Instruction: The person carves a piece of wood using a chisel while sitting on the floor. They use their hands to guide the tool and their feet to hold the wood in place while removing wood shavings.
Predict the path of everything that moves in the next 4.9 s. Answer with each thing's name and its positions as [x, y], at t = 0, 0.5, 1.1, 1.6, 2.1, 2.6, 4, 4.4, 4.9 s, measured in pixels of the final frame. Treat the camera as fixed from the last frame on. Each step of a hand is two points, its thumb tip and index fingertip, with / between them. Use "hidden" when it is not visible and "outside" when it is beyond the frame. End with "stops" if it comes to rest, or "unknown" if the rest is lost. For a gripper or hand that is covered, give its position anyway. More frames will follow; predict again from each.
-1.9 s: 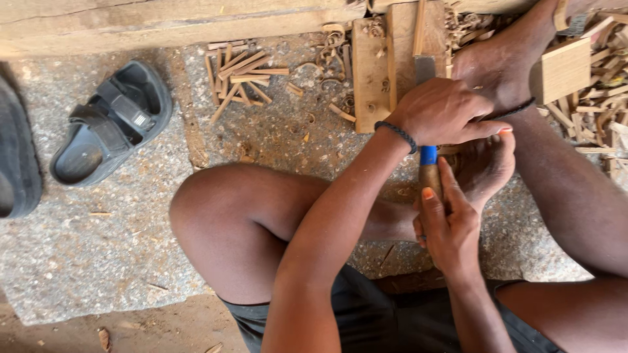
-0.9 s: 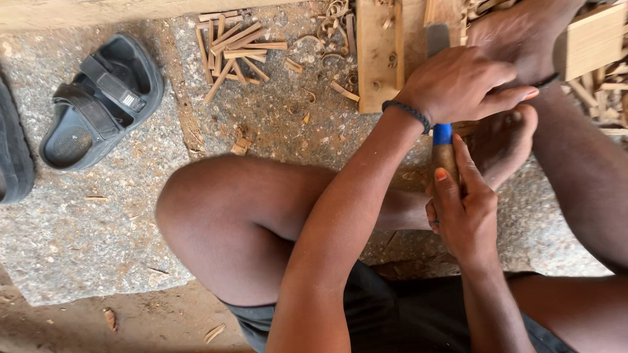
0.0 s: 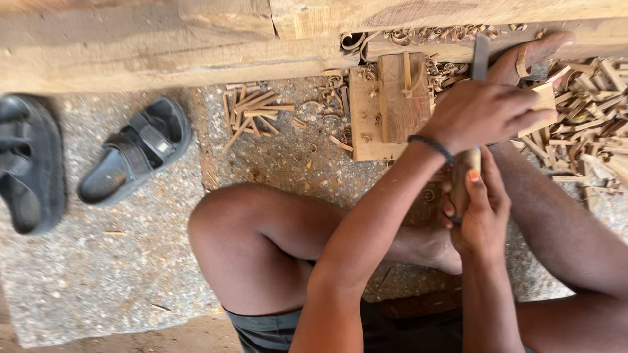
chisel with wooden handle and blue collar: [473, 137] [491, 162] [521, 165] [496, 165] [464, 167] [467, 168] [421, 171] [419, 138] [416, 127]
left hand: [538, 122]/[520, 110] [426, 95]/[406, 65] [448, 122]/[431, 94] [413, 110]/[395, 85] [397, 95]/[379, 79] [407, 97]/[390, 74] [478, 137]/[448, 143] [487, 105]/[455, 108] [481, 93]/[455, 92]
right hand: [475, 173]/[479, 145] [486, 197]/[498, 172] [511, 202]/[527, 179] [490, 202]/[506, 179] [461, 203]/[477, 178] [465, 205]/[481, 181] [431, 205]/[434, 178] [423, 171]/[428, 148] [420, 158]/[424, 136]

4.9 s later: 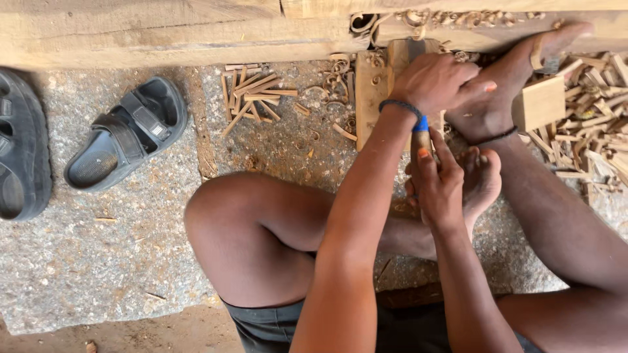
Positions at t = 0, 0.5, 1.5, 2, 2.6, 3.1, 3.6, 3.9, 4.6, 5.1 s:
chisel with wooden handle and blue collar: [420, 122] [503, 147] [470, 168] [470, 167] [457, 170] [440, 171] [433, 169] [425, 164] [420, 149] [415, 135]
thin wooden strip: [414, 55] [414, 55] [421, 67] [409, 60] [409, 53] stops
left hand: [490, 88]/[462, 85] [426, 81]/[410, 53] [416, 92]/[412, 61] [411, 91]/[395, 66] [451, 88]/[421, 33] [500, 154]/[466, 146] [489, 147]/[454, 145] [482, 134]/[456, 136] [478, 120]/[445, 125] [476, 112]/[442, 113]
right hand: [425, 155]/[428, 131] [507, 181]/[505, 154] [471, 205]/[479, 179] [469, 205]/[476, 180] [460, 207]/[469, 181] [450, 207]/[454, 179] [445, 202]/[444, 176] [437, 199]/[435, 172] [432, 182]/[440, 157] [418, 169]/[421, 144]

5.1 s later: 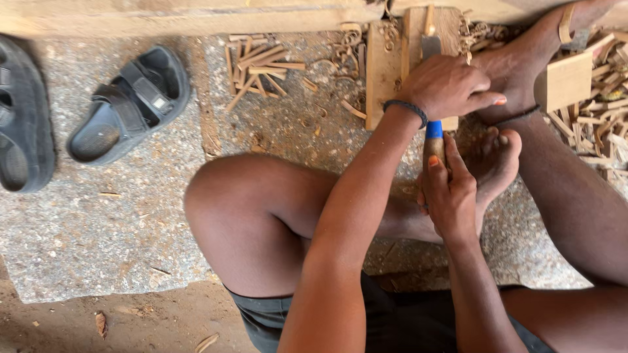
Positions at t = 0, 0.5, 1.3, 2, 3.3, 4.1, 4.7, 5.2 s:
chisel with wooden handle and blue collar: [434, 126] [440, 109] [559, 151] [495, 156] [446, 156] [437, 103] [538, 121] [523, 156]
thin wooden strip: [429, 22] [428, 34] [428, 51] [433, 50] [435, 46] [435, 46] [435, 46] [430, 49]
left hand: [499, 103]/[462, 104] [512, 83]/[479, 78] [429, 87]/[420, 52] [433, 76]/[416, 46] [516, 141]/[471, 136] [511, 88]/[467, 86] [481, 108]/[474, 89] [427, 86]/[424, 58]
right hand: [437, 161]/[440, 135] [438, 140]/[443, 117] [550, 185]/[556, 160] [493, 196]/[505, 169] [454, 191]/[452, 169] [444, 133]/[448, 113] [528, 159]/[526, 136] [517, 192]/[523, 168]

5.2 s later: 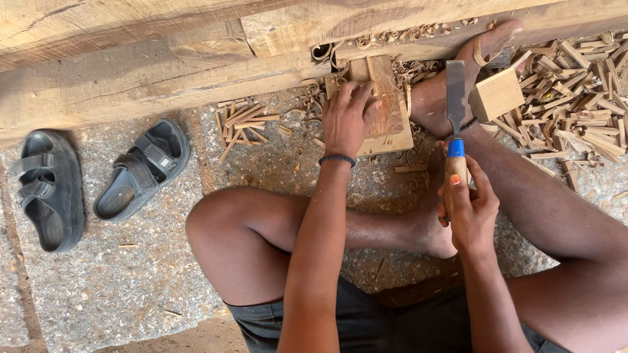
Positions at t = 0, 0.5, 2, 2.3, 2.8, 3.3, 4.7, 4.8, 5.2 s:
chisel with wooden handle and blue collar: [456, 145] [426, 155] [386, 125] [440, 115] [501, 157] [494, 155] outside outside outside
thin wooden strip: [372, 76] [370, 73] [370, 73] [370, 73] [361, 83] hidden [237, 115] stops
left hand: [378, 105]/[370, 84] [395, 101]/[370, 66] [421, 87]/[414, 84] [419, 111]/[409, 80] [354, 93]/[342, 98] [258, 107]/[228, 91] [557, 52]/[568, 47] [555, 55]/[559, 55] [543, 76]/[540, 60]
right hand: [456, 175]/[463, 156] [430, 187]/[437, 165] [390, 142]/[392, 126] [437, 147]/[435, 127] [493, 187]/[498, 172] [491, 184]/[489, 169] outside outside outside

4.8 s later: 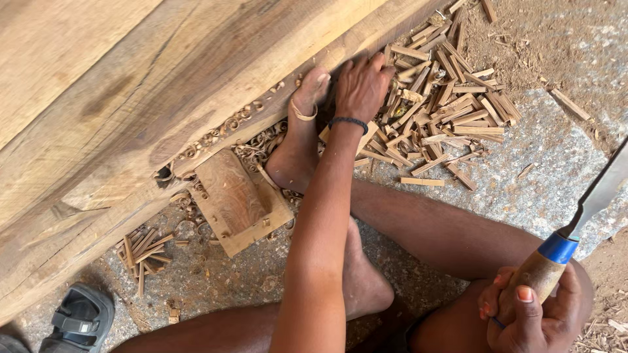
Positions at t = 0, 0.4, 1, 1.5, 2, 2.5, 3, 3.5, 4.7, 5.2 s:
chisel with wooden handle and blue collar: [561, 243] [537, 230] [516, 240] [406, 248] [301, 245] [266, 269] [276, 261] [265, 240] [331, 240] [318, 243]
thin wooden strip: hidden [367, 97] [202, 194] [188, 199] [196, 198] [143, 231] [143, 231] [143, 231] [143, 231] [165, 223]
left hand: [382, 73]/[387, 70] [360, 114]/[349, 101] [225, 190]/[215, 193] [223, 191]/[213, 197] [227, 199]/[218, 201] [267, 243]/[270, 212] [296, 225]/[288, 227] [290, 190]/[287, 195] [221, 194]/[176, 182] [236, 194]/[184, 177]
right hand: [527, 280]/[549, 260] [509, 276]/[529, 245] [486, 280]/[519, 258] [394, 292]/[413, 260] [310, 289]/[323, 253] [288, 298]/[290, 266] [284, 293]/[283, 263] [256, 275]/[255, 249] [330, 278]/[342, 244] [319, 289]/[336, 249]

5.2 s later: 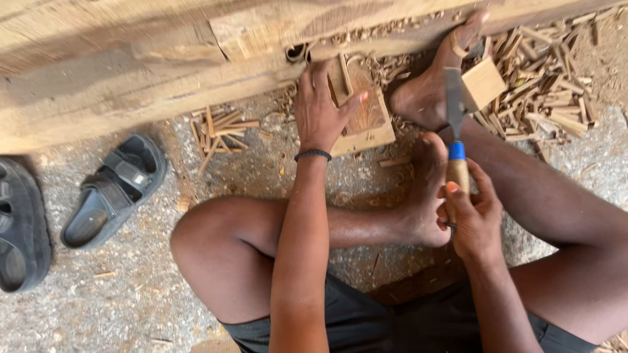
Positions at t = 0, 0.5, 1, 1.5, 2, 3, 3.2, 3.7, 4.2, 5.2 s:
chisel with wooden handle and blue collar: [456, 148] [432, 146] [388, 161] [387, 162] [385, 159] [357, 131] [357, 124] [352, 111] [542, 22] [470, 144]
thin wooden strip: [345, 75] [338, 72] [330, 70] [330, 70] [330, 70] [330, 70] [330, 70] [330, 70] [330, 70] [333, 85]
left hand: [363, 95]/[325, 59] [379, 101]/[346, 50] [437, 151]/[416, 148] [432, 146]/[410, 147] [425, 138]/[403, 143] [397, 87]/[382, 95] [394, 86]/[380, 96] [391, 74]/[391, 61] [321, 95]/[311, 87] [344, 109]/[335, 81]
right hand: [452, 185]/[463, 161] [430, 187]/[444, 157] [410, 189]/[407, 167] [406, 182]/[401, 166] [408, 184]/[400, 163] [368, 151]/[366, 132] [365, 147]/[363, 126] [354, 123]/[354, 106] [532, 78]/[501, 96] [452, 175]/[449, 165]

